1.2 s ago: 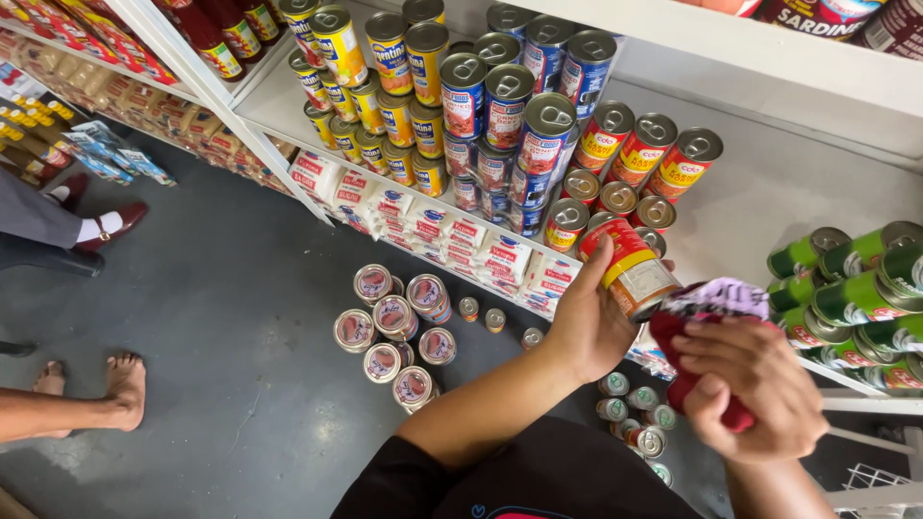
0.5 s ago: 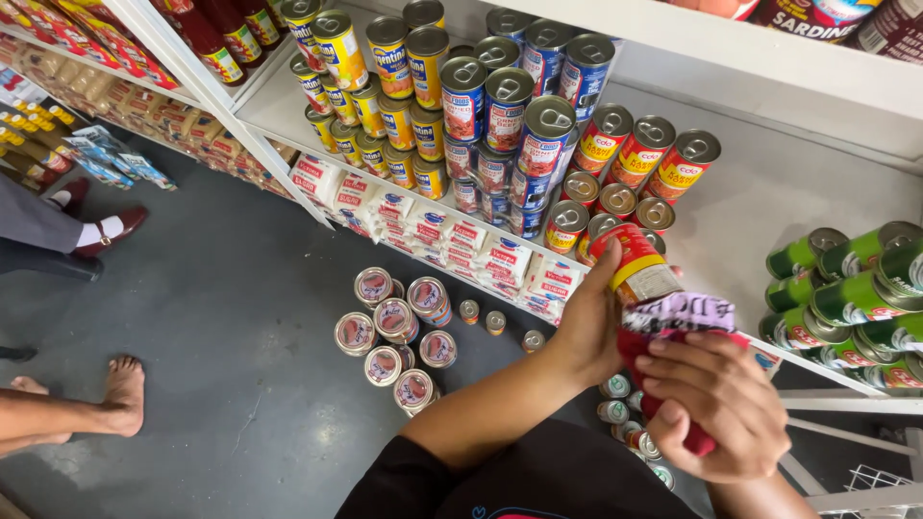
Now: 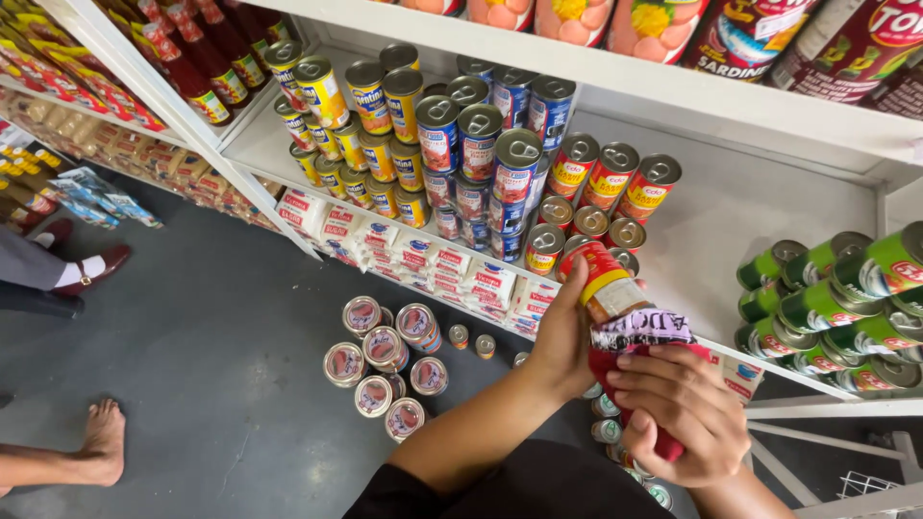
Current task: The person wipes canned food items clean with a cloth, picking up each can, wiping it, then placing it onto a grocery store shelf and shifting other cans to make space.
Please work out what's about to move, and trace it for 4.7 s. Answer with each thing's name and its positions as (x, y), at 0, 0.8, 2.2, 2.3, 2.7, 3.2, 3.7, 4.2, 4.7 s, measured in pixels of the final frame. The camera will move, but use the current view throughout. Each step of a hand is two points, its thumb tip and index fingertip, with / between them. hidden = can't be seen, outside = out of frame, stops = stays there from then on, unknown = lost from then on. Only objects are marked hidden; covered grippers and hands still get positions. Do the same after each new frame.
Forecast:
red and yellow can: (606, 285) (612, 283) (617, 334) (615, 356) (620, 363) (620, 360) (619, 357) (619, 353) (612, 358)
dark red cloth with purple printed patch: (643, 355) (643, 354) (670, 341) (651, 336) (649, 336) (626, 328) (630, 330) (700, 334) (670, 329)
left hand: (576, 260)/(629, 274) (582, 261)/(630, 274) (582, 282)/(625, 273) (586, 287)/(639, 294) (585, 284)/(650, 293) (570, 290)/(638, 297) (569, 305)/(636, 315) (655, 414)/(648, 321) (620, 387)/(610, 317)
right hand: (642, 392)/(630, 387) (651, 387)/(637, 382) (717, 376)/(702, 345) (703, 378)/(690, 338) (673, 372)/(657, 348) (645, 354)/(633, 342) (611, 364)/(612, 347) (698, 321)/(718, 296) (660, 378)/(643, 339)

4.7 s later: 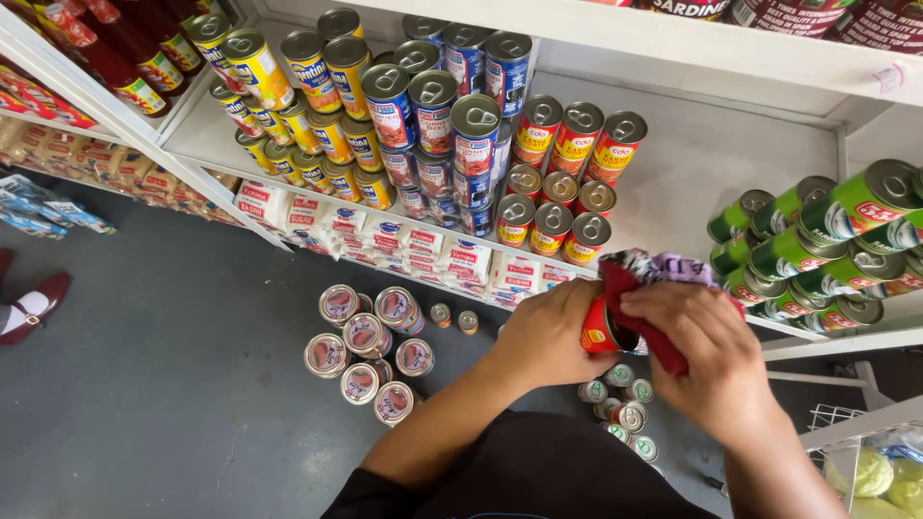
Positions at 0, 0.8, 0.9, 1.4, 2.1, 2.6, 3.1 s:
red and yellow can: (601, 326) (601, 309) (598, 308) (597, 309) (567, 271) (581, 303) (628, 321)
dark red cloth with purple printed patch: (660, 293) (656, 292) (652, 306) (636, 289) (614, 332) (625, 323) (632, 385)
left hand: (612, 354)/(597, 284) (613, 343)/(601, 279) (611, 336)/(597, 280) (612, 336)/(600, 276) (594, 281)/(577, 244) (548, 283)/(562, 241) (655, 361)/(621, 280)
right hand: (652, 343)/(634, 306) (655, 332)/(637, 292) (652, 346)/(633, 304) (639, 328)/(623, 286) (624, 342)/(640, 322) (620, 318)/(638, 286) (661, 307)/(638, 292)

